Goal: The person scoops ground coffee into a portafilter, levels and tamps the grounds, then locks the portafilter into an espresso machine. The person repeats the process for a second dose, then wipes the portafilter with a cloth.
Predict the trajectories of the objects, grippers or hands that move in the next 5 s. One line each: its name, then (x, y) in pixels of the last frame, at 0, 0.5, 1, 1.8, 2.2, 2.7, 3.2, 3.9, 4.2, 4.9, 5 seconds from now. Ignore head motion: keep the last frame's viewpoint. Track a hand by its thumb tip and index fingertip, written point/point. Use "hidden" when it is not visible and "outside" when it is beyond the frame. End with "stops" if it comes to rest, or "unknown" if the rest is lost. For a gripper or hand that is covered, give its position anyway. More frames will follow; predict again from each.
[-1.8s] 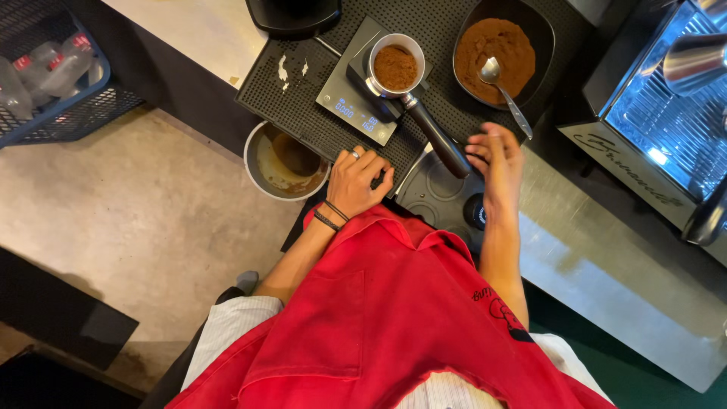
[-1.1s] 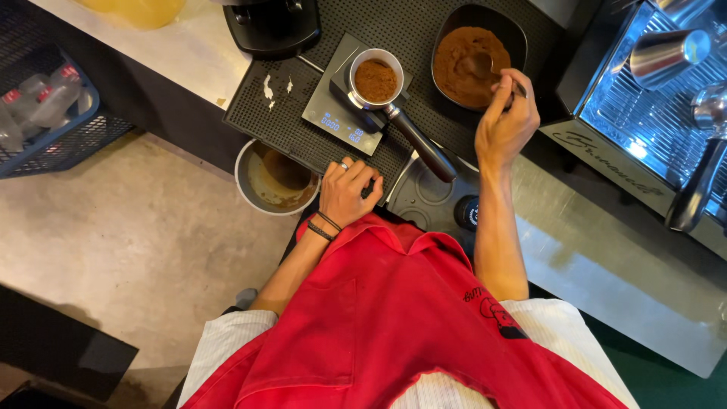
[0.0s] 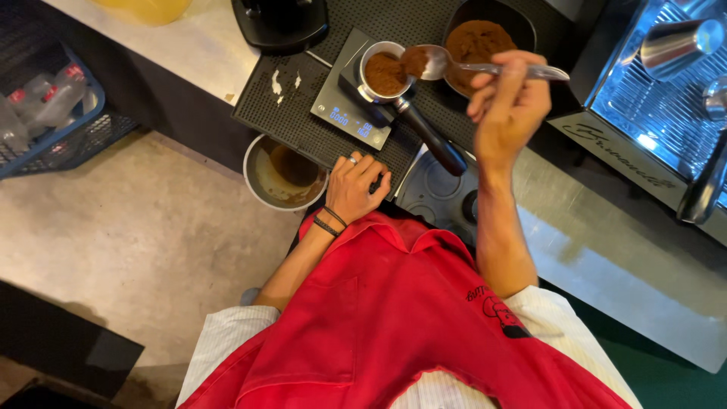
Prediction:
metal spoon: (477, 67) (500, 71) (465, 68) (483, 65) (505, 72) (436, 60) (461, 56) (501, 81) (487, 91) (498, 73) (498, 73)
right hand: (517, 60)/(496, 63) (528, 84)/(508, 79) (500, 61)/(477, 62) (525, 55)/(507, 58) (515, 86)/(506, 80) (467, 53)/(445, 56) (503, 41)/(481, 47) (519, 88)/(511, 83) (497, 118)/(513, 105) outside outside

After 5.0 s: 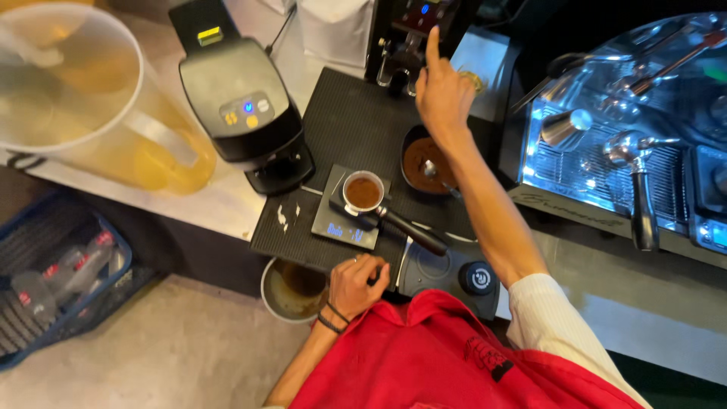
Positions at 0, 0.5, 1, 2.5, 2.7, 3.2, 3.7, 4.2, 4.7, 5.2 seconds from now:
black-handled portafilter: (385, 214) (385, 214) (385, 214) (385, 214) (385, 214) (385, 214) (385, 214) (385, 214) (388, 211) (425, 295)
metal dosing ring: (362, 191) (362, 191) (362, 191) (362, 191) (362, 191) (362, 191) (362, 191) (362, 191) (366, 188) (420, 261)
left hand: (385, 265)/(382, 269) (365, 165)/(359, 161) (324, 127)/(319, 122) (322, 133)/(318, 128) (321, 132)/(318, 127) (321, 133)/(317, 127) (321, 133)/(317, 128) (330, 162)/(328, 156) (356, 218)/(355, 217) (433, 312)/(431, 324)
right hand: (424, 70)/(437, 28) (425, 74)/(435, 30) (426, 75)/(435, 30) (426, 73)/(435, 28) (425, 73)/(435, 27) (423, 70)/(435, 27) (411, 68)/(418, 20) (405, 160)/(401, 151) (394, 225)/(402, 234) (432, 315)/(422, 309)

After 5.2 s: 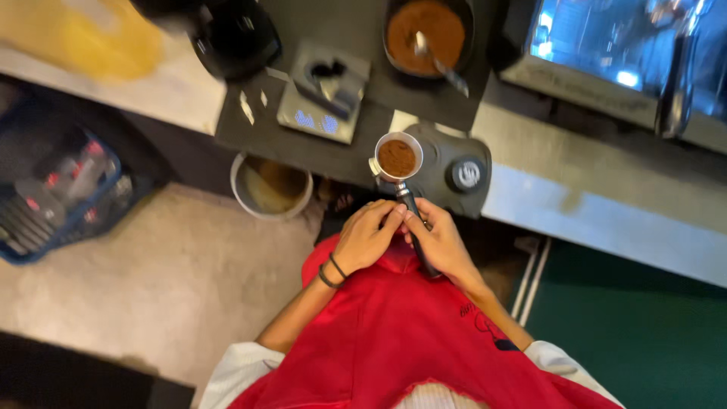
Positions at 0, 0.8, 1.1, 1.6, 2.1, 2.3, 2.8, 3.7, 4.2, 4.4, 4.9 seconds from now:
black-handled portafilter: (404, 194) (397, 240) (399, 230) (395, 226) (392, 228) (392, 228) (393, 229) (297, 162) (228, 41) (226, 40) (225, 50)
metal dosing ring: (398, 156) (406, 205) (409, 202) (418, 153) stops
round black coffee distributor: (466, 174) (466, 174) (466, 174) (466, 174) (422, 207) (411, 205) (410, 201) (464, 178) stops
left hand: (404, 207)/(403, 220) (392, 227)/(400, 243) (393, 226)/(401, 242) (394, 224)/(400, 241) (391, 228)/(397, 243) (392, 227)/(397, 243) (392, 230)/(397, 245) (306, 152)/(327, 162) (230, 24)/(255, 38) stops
right hand: (407, 213)/(397, 207) (391, 220)/(411, 180) (393, 217)/(418, 179) (401, 171)/(427, 135) (406, 224)/(409, 180) (400, 223)/(398, 185) (399, 189)/(434, 187) (342, 210)/(336, 201) (349, 203)/(343, 194) (356, 199)/(349, 192) (347, 210)/(342, 204)

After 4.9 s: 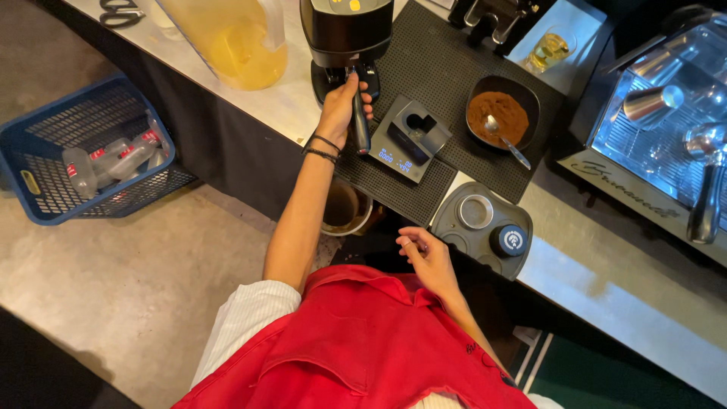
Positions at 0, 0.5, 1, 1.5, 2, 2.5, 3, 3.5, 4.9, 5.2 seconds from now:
black-handled portafilter: (353, 86) (405, 166) (568, 308) outside outside outside outside outside outside outside
left hand: (355, 73)/(366, 88) (403, 173)/(417, 182) (608, 316)/(603, 294) outside outside outside outside outside outside outside
right hand: (404, 240)/(399, 235) (422, 216)/(412, 206) (552, 316)/(540, 310) (703, 366)/(691, 356) (719, 377)/(703, 370) outside outside outside unknown

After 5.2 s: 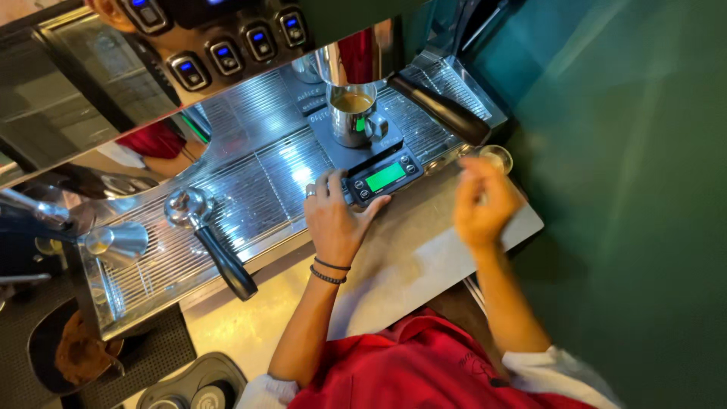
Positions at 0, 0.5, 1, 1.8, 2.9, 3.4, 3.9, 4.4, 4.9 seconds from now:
second black-handled portafilter: (204, 235) (204, 235) (204, 235) (215, 226) outside outside outside outside outside
metal dosing ring: (162, 404) (162, 404) (162, 404) (162, 404) outside outside outside outside outside
left hand: (388, 198)/(343, 171) (371, 208)/(349, 195) (368, 211)/(346, 196) (230, 338)/(237, 330) outside outside outside outside outside
right hand: (465, 166)/(463, 154) (391, 191)/(403, 162) (393, 193)/(404, 164) (209, 253)/(239, 231) outside outside outside outside outside

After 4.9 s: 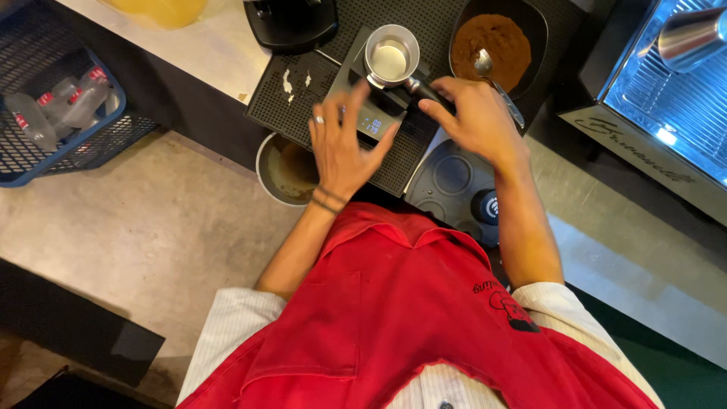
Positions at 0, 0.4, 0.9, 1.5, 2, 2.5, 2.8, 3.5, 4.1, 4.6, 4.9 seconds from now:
second black-handled portafilter: (416, 86) (417, 88) (417, 88) (417, 88) (424, 88) outside outside outside stops
metal dosing ring: (392, 52) (391, 54) (391, 54) (391, 54) (396, 49) outside outside outside hidden hidden hidden
left hand: (400, 129)/(364, 86) (396, 169)/(394, 153) (388, 172)/(382, 171) (387, 171)/(382, 171) (387, 174)/(382, 171) (384, 177)/(380, 171) (382, 178)/(378, 172) (391, 133)/(388, 127) (454, 175)/(454, 166) (467, 172)/(460, 161) (467, 179)/(456, 163)
right hand: (423, 102)/(438, 104) (442, 157)/(439, 150) (443, 166)/(440, 166) (499, 139)/(493, 138) (432, 104)/(447, 118) outside outside (456, 97)/(454, 83) (529, 199)/(525, 194) (546, 209)/(543, 209) (545, 208)/(543, 208)

